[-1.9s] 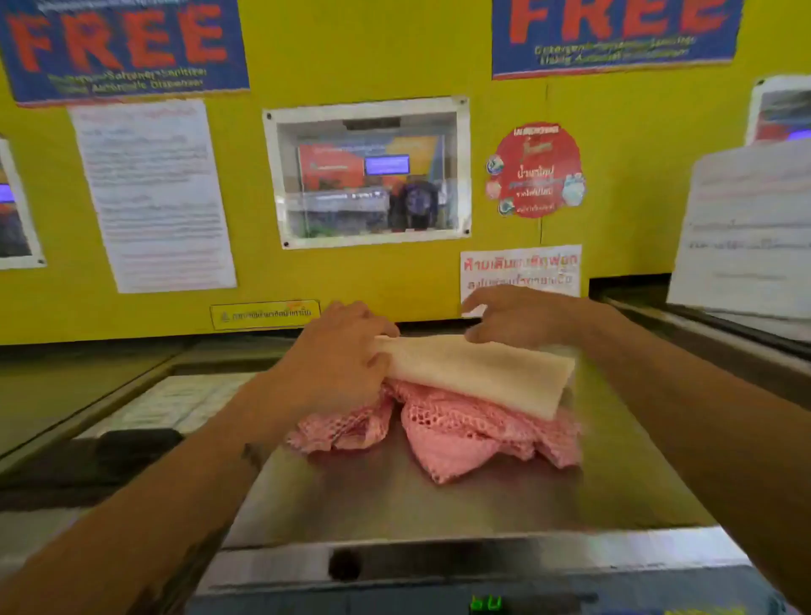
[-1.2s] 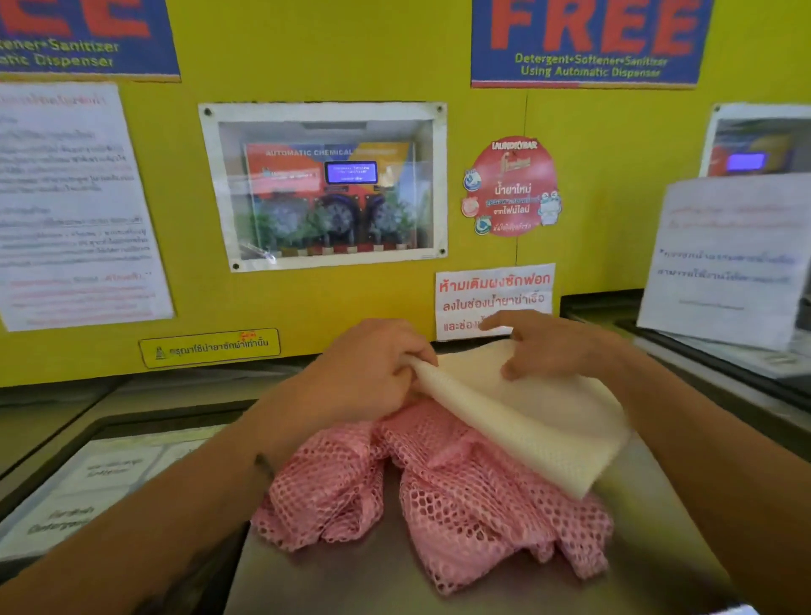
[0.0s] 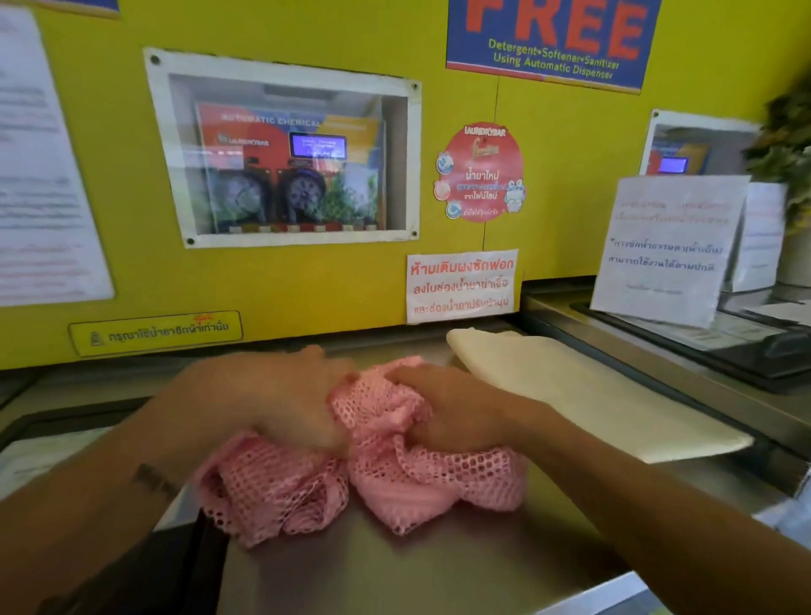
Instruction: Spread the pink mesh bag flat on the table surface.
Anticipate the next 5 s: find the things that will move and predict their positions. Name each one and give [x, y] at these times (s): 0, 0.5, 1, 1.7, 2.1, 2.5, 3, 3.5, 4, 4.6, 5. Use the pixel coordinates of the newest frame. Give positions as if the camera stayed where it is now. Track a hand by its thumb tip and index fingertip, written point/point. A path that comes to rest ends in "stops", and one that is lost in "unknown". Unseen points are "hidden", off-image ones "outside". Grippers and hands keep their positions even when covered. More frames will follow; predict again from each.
pink mesh bag: [272, 482] [406, 388] [364, 387] [357, 400] [339, 422] [310, 456] [310, 416] [352, 386] [338, 418] [355, 452] [355, 484]
pink mesh bag: [412, 457] [575, 379] [568, 366] stops
left hand: [352, 460]/[366, 375] [414, 411]/[405, 325] [328, 368]/[341, 338] [249, 387]/[257, 348] [296, 425]/[320, 392] [238, 443]/[264, 439] [215, 389]/[220, 388] [333, 400]/[338, 359] [309, 380]/[302, 363] [306, 451]/[298, 383] [287, 388]/[257, 403]
right hand: [401, 435]/[379, 390] [558, 359]/[549, 332] [397, 359]/[389, 289] [389, 348]/[375, 340] [374, 406]/[368, 386] [404, 356]/[397, 363] [409, 344]/[396, 341] [408, 349]/[384, 342] [370, 404]/[348, 397] [410, 343]/[392, 328] [362, 404]/[359, 375]

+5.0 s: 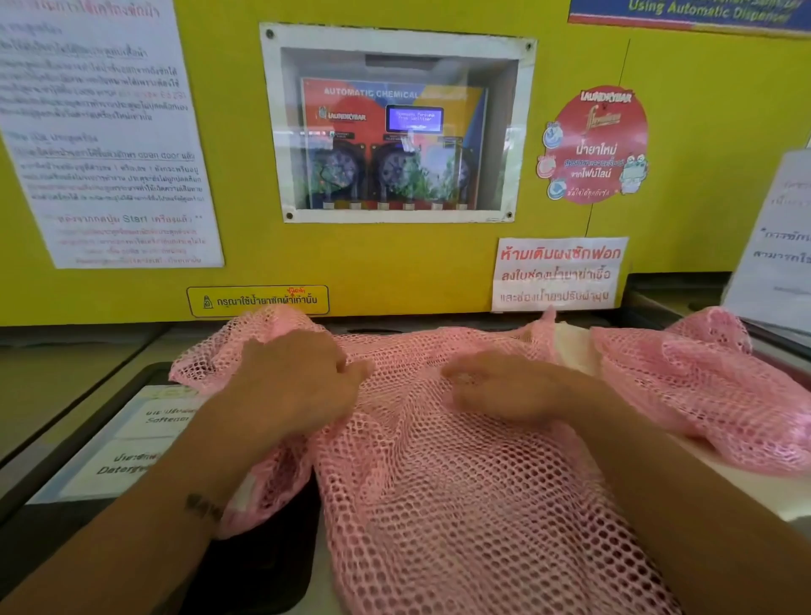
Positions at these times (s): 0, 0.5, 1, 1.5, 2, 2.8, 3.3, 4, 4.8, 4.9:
pink mesh bag: [431, 469] [426, 475] [422, 481] [220, 581] [210, 555] [232, 510] [228, 518] [284, 523] [298, 555] [407, 527]
left hand: [376, 367]/[346, 378] [369, 400]/[366, 366] [265, 456]/[264, 379] outside [86, 420]/[103, 419] [161, 454]/[139, 367] [185, 432]/[175, 357] [212, 425]/[210, 357] [217, 399]/[227, 359] [261, 371]/[273, 344]
right hand: [447, 391]/[443, 361] [431, 428]/[423, 372] [293, 472]/[291, 404] [248, 401]/[233, 373] [255, 384]/[243, 363] [249, 409]/[258, 374] [236, 399]/[252, 361] [372, 391]/[394, 353] [417, 394]/[430, 350] [446, 376]/[452, 324]

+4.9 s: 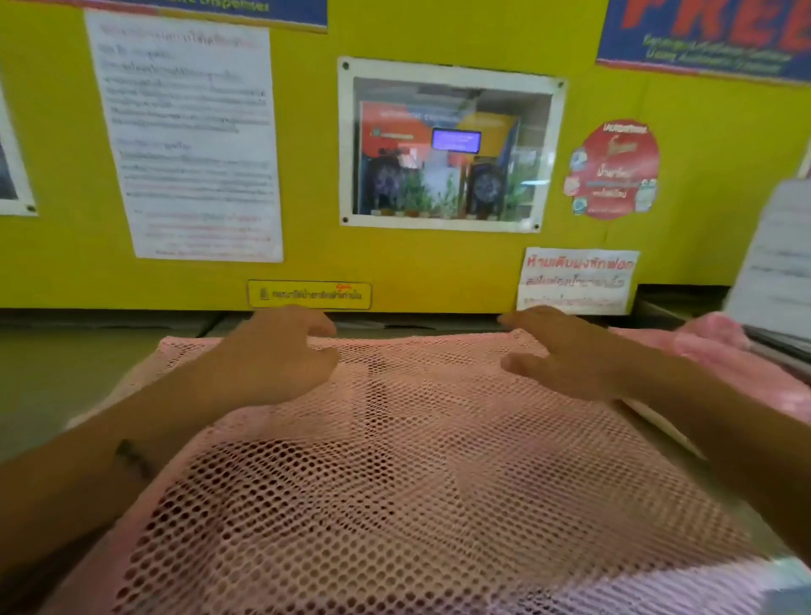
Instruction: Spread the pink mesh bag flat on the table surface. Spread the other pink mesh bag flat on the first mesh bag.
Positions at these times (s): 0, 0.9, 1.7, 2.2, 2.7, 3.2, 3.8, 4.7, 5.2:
pink mesh bag: [729, 361] [781, 369] [581, 411] [610, 386] [572, 379] [547, 407] [526, 411] [514, 419] [461, 421]
left hand: [342, 345]/[346, 325] [680, 330]/[697, 328] [492, 364]/[466, 354] [489, 312]/[503, 277] [487, 318]/[482, 289] [455, 340]/[422, 372] [412, 339]/[438, 333] [383, 367]/[397, 335] [330, 401]/[352, 353]
right hand: [495, 356]/[494, 316] [738, 329]/[702, 315] [601, 361]/[579, 358] [625, 273]/[604, 270] [601, 317]/[580, 303] [565, 322]/[568, 330] [489, 339]/[471, 358] [458, 308]/[448, 318] [392, 323]/[398, 324]

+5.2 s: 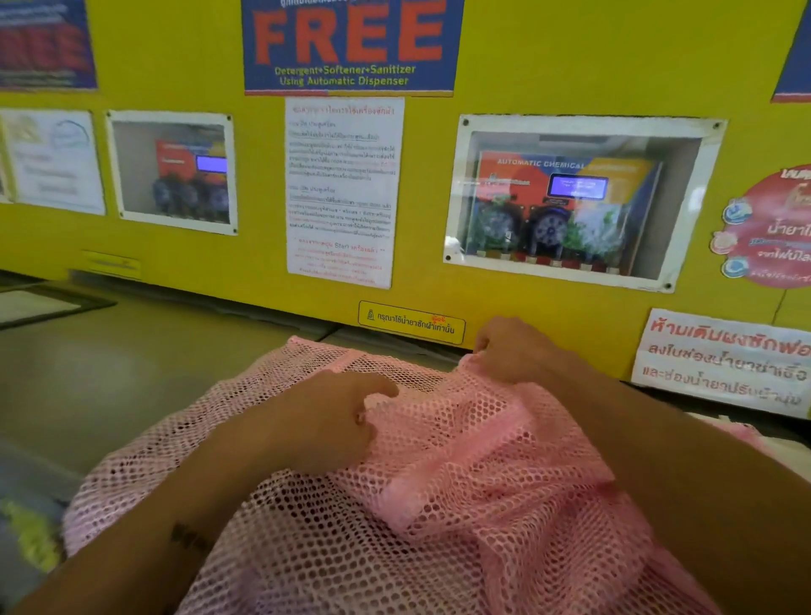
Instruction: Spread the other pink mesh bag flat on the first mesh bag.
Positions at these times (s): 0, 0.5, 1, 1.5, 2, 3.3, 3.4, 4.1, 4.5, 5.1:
pink mesh bag: [507, 482] [334, 444] [312, 486] [399, 502] [425, 475] [439, 519] [429, 509] [455, 568] [476, 566] [504, 576]
left hand: [381, 422]/[413, 383] [192, 312]/[240, 283] [258, 396]/[268, 377] [387, 375]/[406, 360] [632, 582]/[609, 531] [531, 472]/[511, 424] [526, 460]/[503, 416] outside/[596, 589] [571, 548]/[583, 582] [609, 537]/[629, 565]
right hand: [472, 363]/[480, 365] [367, 270]/[363, 259] [316, 317]/[319, 303] [465, 358]/[456, 342] [602, 448]/[600, 437] [607, 470]/[622, 469] [607, 489]/[615, 480] [689, 542]/[655, 514] outside/[691, 571] [770, 502]/[744, 517]

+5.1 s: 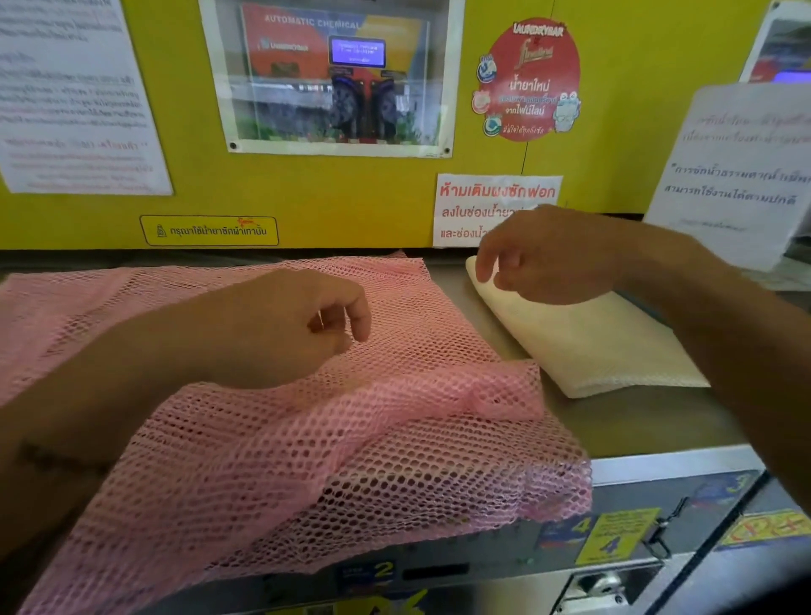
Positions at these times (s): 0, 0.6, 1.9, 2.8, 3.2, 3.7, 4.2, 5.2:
pink mesh bag: [424, 488] [424, 488] [424, 488] [226, 398] [85, 412] outside [71, 417] [34, 398]
pink mesh bag: [279, 406] [282, 451] [234, 350] [222, 399] [140, 401] [37, 423] [104, 405] [61, 389]
left hand: [369, 346]/[382, 360] [429, 411]/[438, 406] [440, 349]/[438, 319] [452, 361]/[491, 310] outside/[53, 324] outside [6, 351]/[23, 333] outside
right hand: [488, 289]/[474, 305] [516, 378]/[488, 380] [501, 281]/[482, 265] [403, 269]/[382, 254] [213, 194]/[203, 197] [3, 248]/outside [126, 304]/[106, 285] [71, 241]/[73, 246]

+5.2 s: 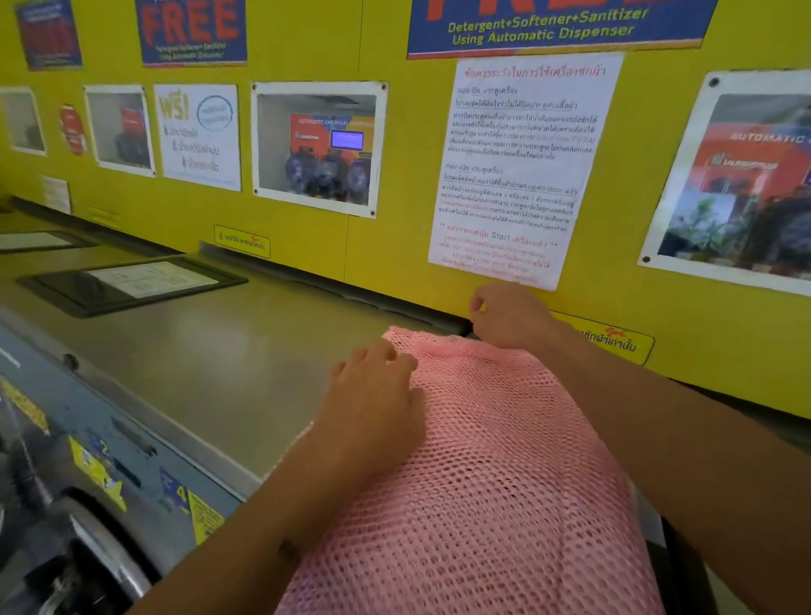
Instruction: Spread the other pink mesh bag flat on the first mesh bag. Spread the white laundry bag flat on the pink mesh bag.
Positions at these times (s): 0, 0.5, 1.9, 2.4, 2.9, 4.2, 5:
pink mesh bag: [475, 488] [462, 507] [725, 486] stops
pink mesh bag: [475, 476] [462, 493] [730, 480] stops
left hand: [424, 390]/[419, 359] [434, 411]/[417, 382] outside outside outside outside/[798, 468] [502, 373]/[514, 314]
right hand: [482, 321]/[475, 323] [507, 361]/[498, 359] outside outside outside outside [719, 432]/[682, 360]

